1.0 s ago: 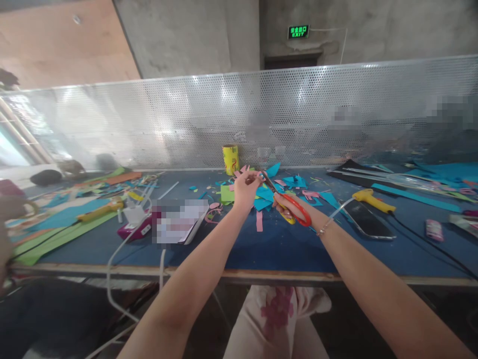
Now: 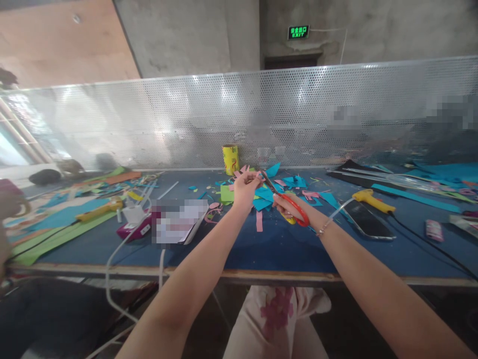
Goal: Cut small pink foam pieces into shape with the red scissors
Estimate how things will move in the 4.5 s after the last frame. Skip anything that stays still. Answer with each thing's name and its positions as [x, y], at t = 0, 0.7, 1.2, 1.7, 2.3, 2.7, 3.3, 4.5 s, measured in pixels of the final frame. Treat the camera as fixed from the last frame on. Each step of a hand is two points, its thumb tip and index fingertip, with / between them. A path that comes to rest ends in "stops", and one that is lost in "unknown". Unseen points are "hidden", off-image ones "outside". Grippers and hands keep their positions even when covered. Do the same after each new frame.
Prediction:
red-handled scissors: [282, 197] [283, 198] [283, 197] [283, 197] [283, 198] [286, 192] [293, 187] [284, 199]
pink foam circle with blue center: [260, 176] [261, 175] [263, 175] [263, 175] [262, 176] [266, 178] [276, 187] [262, 175]
left hand: [262, 176]/[260, 177] [264, 176]/[257, 178] [267, 175]/[259, 179] [266, 175]/[260, 179] [266, 176]/[259, 180] [268, 179]/[261, 180] [281, 191]/[274, 188] [266, 178]/[261, 181]
right hand: [270, 196]/[275, 207] [274, 192]/[275, 206] [274, 190]/[277, 204] [273, 191]/[277, 204] [272, 193]/[275, 205] [274, 189]/[279, 198] [277, 188]/[283, 189] [269, 197]/[280, 207]

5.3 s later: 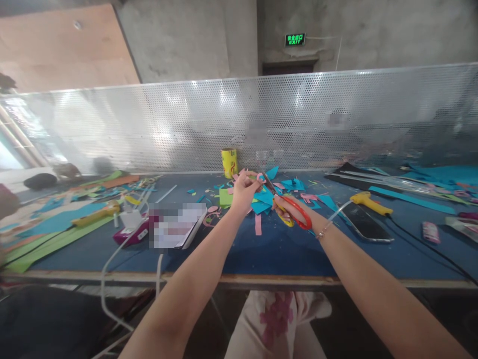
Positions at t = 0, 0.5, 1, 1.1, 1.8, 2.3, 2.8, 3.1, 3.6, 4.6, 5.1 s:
red-handled scissors: [283, 201] [283, 201] [282, 200] [282, 200] [282, 200] [282, 201] [281, 201] [281, 201] [282, 201] [295, 188] [294, 188]
pink foam circle with blue center: [261, 177] [261, 177] [261, 177] [261, 177] [260, 177] [260, 176] [261, 176] [261, 176] [261, 176] [275, 187] [274, 189]
left hand: [263, 179]/[257, 177] [264, 179]/[261, 177] [263, 179]/[261, 176] [263, 179]/[260, 176] [263, 178]/[258, 175] [262, 177]/[257, 179] [263, 177]/[257, 181] [264, 178]/[257, 181] [263, 177]/[256, 181] [278, 189]/[270, 190] [279, 192]/[276, 191]
right hand: [273, 198]/[275, 210] [274, 197]/[274, 211] [272, 198]/[274, 211] [273, 198]/[274, 211] [272, 197]/[274, 210] [275, 195]/[274, 210] [273, 196]/[273, 210] [273, 197]/[273, 210] [274, 195]/[274, 209] [279, 191]/[284, 191] [279, 192]/[283, 191]

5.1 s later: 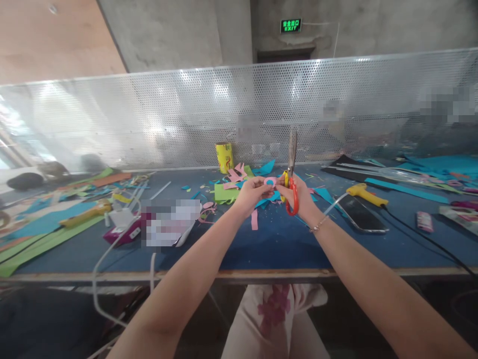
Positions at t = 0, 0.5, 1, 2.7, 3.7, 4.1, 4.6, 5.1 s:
red-handled scissors: [290, 182] [283, 192] [280, 193] [278, 194] [278, 194] [283, 193] [286, 186] [283, 189]
pink foam circle with blue center: [270, 182] [261, 177] [259, 174] [257, 174] [255, 173] [257, 178] [270, 191] [271, 189]
left hand: [275, 186]/[271, 185] [267, 178]/[261, 178] [265, 175]/[261, 177] [262, 174]/[258, 175] [260, 177]/[257, 175] [260, 179]/[261, 176] [274, 196]/[274, 188] [277, 191]/[272, 188]
right hand: [275, 186]/[279, 185] [266, 187]/[276, 196] [265, 190]/[274, 203] [265, 192]/[275, 203] [265, 192]/[276, 202] [268, 190]/[276, 198] [271, 189]/[276, 191] [272, 196]/[275, 196]

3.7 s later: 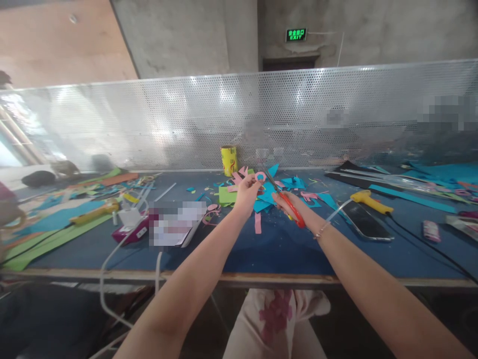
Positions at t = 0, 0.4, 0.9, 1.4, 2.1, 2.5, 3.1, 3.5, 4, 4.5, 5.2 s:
red-handled scissors: [282, 198] [286, 197] [290, 191] [287, 193] [283, 200] stops
pink foam circle with blue center: [260, 177] [261, 182] [274, 195] [275, 193] [260, 178] stops
left hand: [264, 181]/[262, 180] [264, 184]/[266, 181] [277, 200]/[278, 192] [280, 196]/[276, 192] [262, 176]/[257, 180] stops
right hand: [269, 196]/[280, 207] [272, 195]/[279, 202] [275, 194]/[280, 196] [276, 200]/[278, 201] [268, 197]/[279, 207] [269, 198]/[279, 210] stops

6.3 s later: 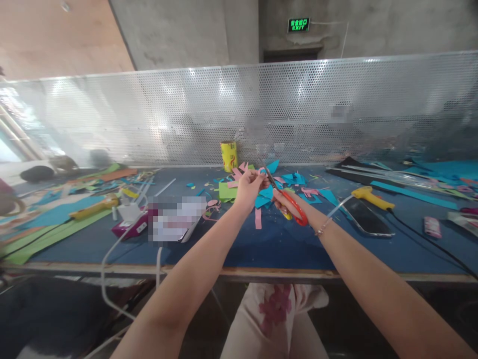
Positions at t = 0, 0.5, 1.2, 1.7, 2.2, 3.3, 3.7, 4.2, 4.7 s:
red-handled scissors: [282, 194] [282, 195] [282, 196] [282, 195] [282, 196] [281, 195] [281, 195] [291, 188] [295, 185]
pink foam circle with blue center: [262, 172] [262, 172] [261, 172] [262, 172] [261, 173] [260, 173] [261, 172] [273, 182] [277, 187]
left hand: [267, 172]/[261, 176] [267, 171]/[260, 176] [265, 173]/[257, 173] [264, 173]/[260, 172] [263, 173]/[261, 171] [261, 173]/[262, 171] [261, 172]/[259, 170] [273, 182]/[272, 182] [278, 192]/[275, 191]

